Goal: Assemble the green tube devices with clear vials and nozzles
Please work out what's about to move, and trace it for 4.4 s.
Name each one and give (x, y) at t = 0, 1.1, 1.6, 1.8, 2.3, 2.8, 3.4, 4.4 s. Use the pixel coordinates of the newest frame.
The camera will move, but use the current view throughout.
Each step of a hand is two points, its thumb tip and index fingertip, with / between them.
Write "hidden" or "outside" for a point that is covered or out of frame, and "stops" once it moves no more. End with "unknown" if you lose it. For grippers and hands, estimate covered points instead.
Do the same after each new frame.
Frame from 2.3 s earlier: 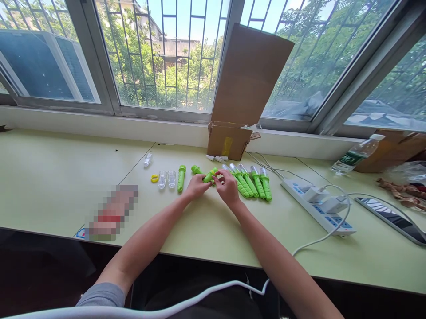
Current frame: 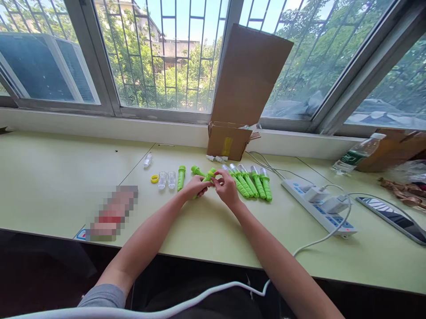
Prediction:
right hand: (212, 178)/(214, 176) (214, 179)/(214, 179) (213, 178)/(214, 177) (213, 178)/(214, 177) (213, 180)/(215, 168) (218, 176)/(218, 169) (226, 172)/(223, 171) (222, 176)/(222, 174)

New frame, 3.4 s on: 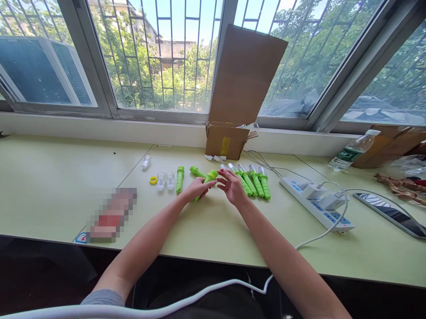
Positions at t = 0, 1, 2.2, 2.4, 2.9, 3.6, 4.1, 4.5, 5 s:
right hand: (224, 171)/(221, 171) (220, 175)/(220, 174) (220, 175)/(220, 173) (221, 175)/(220, 173) (221, 174)/(221, 173) (225, 169)/(223, 176) (222, 173)/(221, 173) (222, 172)/(223, 175) (216, 174)/(218, 175)

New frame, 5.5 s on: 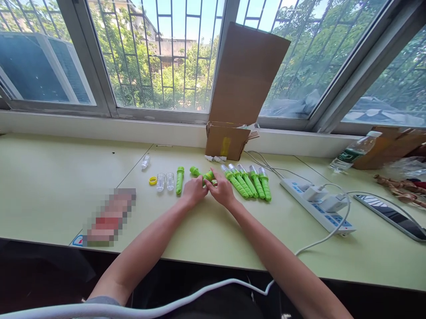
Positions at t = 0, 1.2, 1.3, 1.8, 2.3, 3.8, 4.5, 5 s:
translucent white nozzle: (218, 159) (218, 159) (218, 159) (215, 158) (212, 158) (223, 177) (223, 179) (220, 180)
right hand: (207, 180)/(210, 167) (223, 162)/(226, 155) (223, 162)/(227, 155) (219, 166)/(218, 166) (217, 162)/(216, 162) (233, 172)/(232, 176) (232, 173)/(229, 176) (226, 179)/(223, 177)

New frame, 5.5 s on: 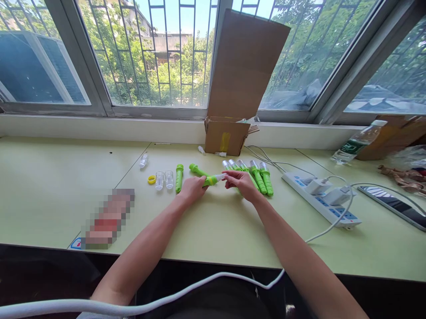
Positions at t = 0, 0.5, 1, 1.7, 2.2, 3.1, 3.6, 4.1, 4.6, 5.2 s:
green tube device: (208, 182) (208, 182) (209, 182) (210, 182) (212, 180) (215, 175) (219, 178) (218, 181) stops
translucent white nozzle: (220, 177) (221, 178) (222, 177) (221, 179) (224, 178) (225, 163) (225, 158) stops
yellow ring: (151, 179) (151, 179) (151, 179) (151, 179) (151, 179) (151, 179) (151, 179) (152, 179) (153, 178) (181, 148)
left hand: (207, 186)/(204, 185) (209, 187)/(206, 184) (209, 185)/(206, 184) (207, 186)/(205, 185) (207, 183)/(206, 182) (213, 183)/(213, 173) (222, 194)/(221, 177) (176, 174)/(179, 159) (153, 184)/(154, 177) (180, 152)/(180, 152)
right hand: (226, 177)/(222, 173) (225, 173)/(226, 181) (226, 171)/(226, 178) (226, 174)/(227, 181) (228, 170)/(232, 184) (212, 182)/(211, 176) (217, 177)/(218, 176) stops

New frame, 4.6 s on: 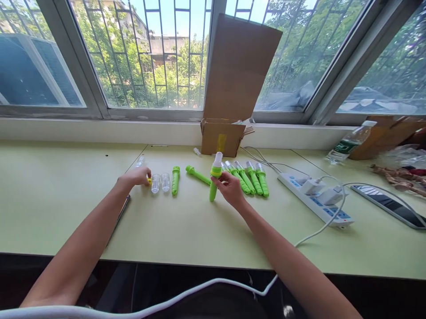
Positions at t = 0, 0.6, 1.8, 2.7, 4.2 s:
translucent white nozzle: (218, 159) (217, 160) (212, 159) (203, 169) (201, 173)
yellow ring: (149, 181) (176, 150) (195, 167) (192, 172) (199, 169)
left hand: (148, 186)/(150, 180) (175, 155)/(175, 155) (200, 171)/(197, 163) (194, 165)/(190, 168) (201, 174)/(203, 167)

